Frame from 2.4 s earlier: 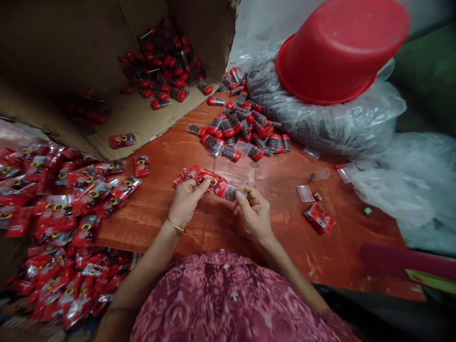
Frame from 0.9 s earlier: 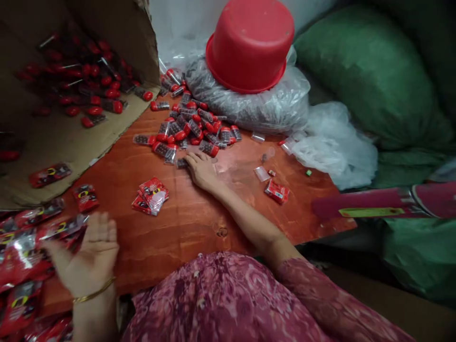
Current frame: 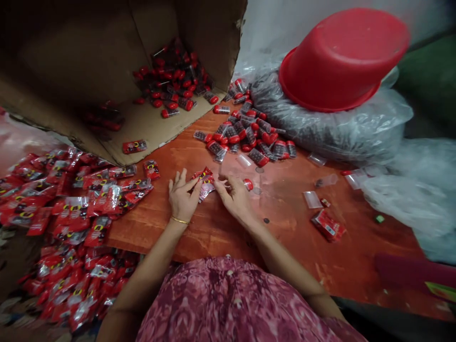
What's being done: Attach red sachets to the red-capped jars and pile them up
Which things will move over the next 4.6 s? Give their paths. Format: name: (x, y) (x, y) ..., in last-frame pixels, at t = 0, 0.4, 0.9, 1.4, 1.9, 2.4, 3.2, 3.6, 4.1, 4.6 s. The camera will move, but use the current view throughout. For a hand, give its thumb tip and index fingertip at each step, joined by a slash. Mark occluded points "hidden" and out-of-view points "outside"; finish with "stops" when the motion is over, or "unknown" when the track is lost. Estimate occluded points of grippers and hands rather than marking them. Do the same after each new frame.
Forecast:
red-capped jar of dark items: (246, 184) (246, 184) (246, 184) (245, 187) (245, 190) (245, 192) (247, 202) (239, 204) stops
red printed sachet: (207, 181) (210, 175) (211, 172) (217, 171) (211, 185) (216, 187) (219, 187) (219, 186) (212, 183) (218, 186)
left hand: (200, 183)/(200, 178) (203, 182)/(208, 189) (216, 183)/(216, 183) (211, 185)/(212, 180) (214, 186)/(210, 188) (219, 186)/(215, 190) (220, 186)/(217, 191) (227, 189)/(225, 186) (221, 183)/(218, 188) (226, 189)/(224, 188)
right hand: (215, 183)/(215, 178) (216, 177)/(219, 190) (217, 177)/(217, 188) (227, 172)/(228, 186) (231, 186)/(230, 181) (238, 199)/(257, 185) (251, 208)/(249, 203) (243, 207)/(241, 204) stops

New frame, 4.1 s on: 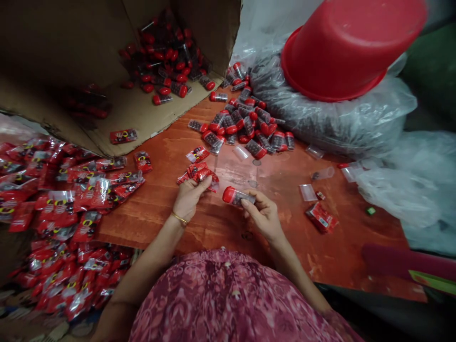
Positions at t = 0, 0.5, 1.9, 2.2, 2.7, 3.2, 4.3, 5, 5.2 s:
red-capped jar of dark items: (237, 198) (238, 198) (241, 183) (242, 183) (246, 180) (236, 206) (224, 196) (227, 189) (222, 186)
red printed sachet: (207, 177) (213, 180) (220, 180) (222, 177) (222, 181) (223, 188) (209, 179) (216, 175) (213, 177)
right hand: (242, 200)/(240, 196) (242, 202)/(239, 198) (231, 187)/(238, 184) (232, 187)/(238, 183) (246, 187)/(242, 189) (238, 208)/(239, 215) (220, 199)/(218, 199) (222, 193)/(221, 197) (222, 194)/(217, 194)

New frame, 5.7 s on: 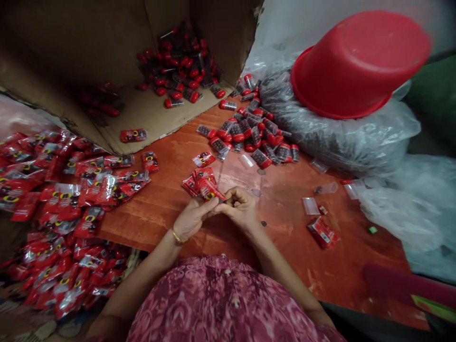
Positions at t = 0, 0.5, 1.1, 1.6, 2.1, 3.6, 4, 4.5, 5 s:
empty clear plastic jar: (247, 160) (248, 171) (311, 175) stops
red printed sachet: hidden (205, 180) (210, 175) (211, 181) (190, 172) (216, 187) (218, 192) stops
red-capped jar of dark items: hidden hidden hidden hidden hidden (246, 201) (238, 209) stops
left hand: (218, 196)/(220, 198) (197, 181)/(196, 174) (206, 179)/(206, 174) (211, 183)/(210, 191) (198, 175)/(199, 181) (214, 180)/(212, 181) (220, 185)/(218, 187) (219, 183)/(219, 188) (228, 192)/(222, 191)
right hand: (219, 198)/(228, 201) (249, 175)/(245, 170) (218, 183)/(216, 180) (213, 185)/(212, 196) (206, 160)/(210, 168) (247, 206)/(242, 201) (239, 212)/(238, 215) (239, 213)/(237, 215) (236, 208)/(230, 206)

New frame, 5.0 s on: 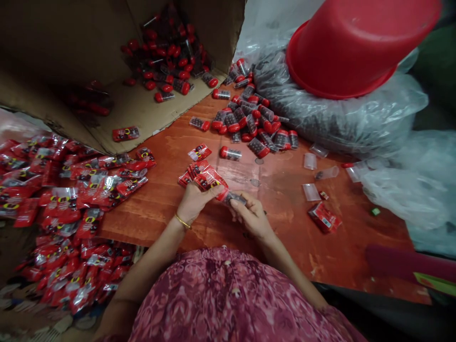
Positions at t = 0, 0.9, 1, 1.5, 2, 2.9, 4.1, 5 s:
red printed sachet: (216, 184) (206, 174) (207, 176) hidden hidden hidden hidden hidden
red-capped jar of dark items: (234, 198) (216, 186) hidden hidden hidden hidden hidden hidden
red-capped jar of dark items: (230, 153) (230, 153) (230, 153) (228, 157) (240, 179) (249, 180) (243, 196) (223, 189)
red printed sachet: hidden hidden hidden (200, 173) (202, 169) (216, 159) (216, 175) (203, 176)
left hand: (223, 184)/(217, 184) (217, 180)/(220, 190) (216, 182)/(218, 190) (129, 181)/(155, 180) (202, 175)/(203, 173) (197, 171)/(197, 164) (214, 172)/(212, 181) (219, 175)/(221, 178)
right hand: (232, 200)/(227, 198) (212, 193)/(219, 193) (209, 192)/(218, 194) (226, 160)/(227, 152) (239, 185)/(239, 173) (217, 162)/(217, 176) (242, 199)/(240, 197) (216, 189)/(216, 190)

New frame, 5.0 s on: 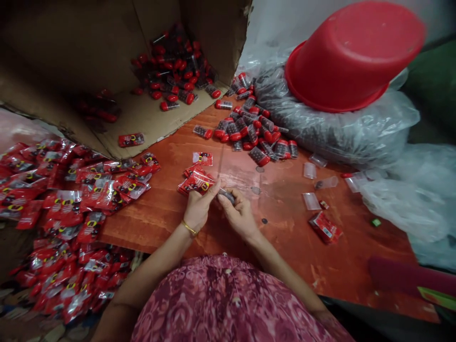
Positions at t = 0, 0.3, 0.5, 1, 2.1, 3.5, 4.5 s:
red-capped jar of dark items: (225, 196) (217, 197) (222, 197) (217, 195) (211, 190) (227, 187) (242, 182)
red printed sachet: (205, 182) (201, 181) (209, 180) (200, 182) (200, 173) (221, 169) (239, 165)
left hand: (221, 182)/(224, 184) (221, 184)/(222, 182) (226, 188)/(225, 187) (214, 182)/(219, 187) (205, 180)/(217, 190) (218, 182)/(217, 197) (225, 186)/(230, 184)
right hand: (218, 196)/(218, 196) (219, 202)/(214, 197) (222, 202)/(218, 197) (218, 199)/(218, 198) (215, 195)/(212, 198) (229, 193)/(225, 196) (244, 188)/(239, 194)

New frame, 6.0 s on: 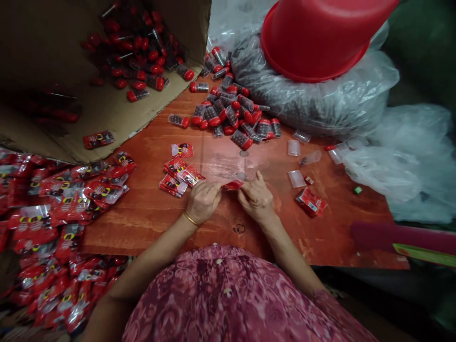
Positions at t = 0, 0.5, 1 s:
left hand: (220, 190)/(223, 187) (220, 193)/(226, 189) (228, 196)/(233, 184)
right hand: (239, 189)/(233, 190) (227, 194)/(226, 193) (227, 194)/(223, 191)

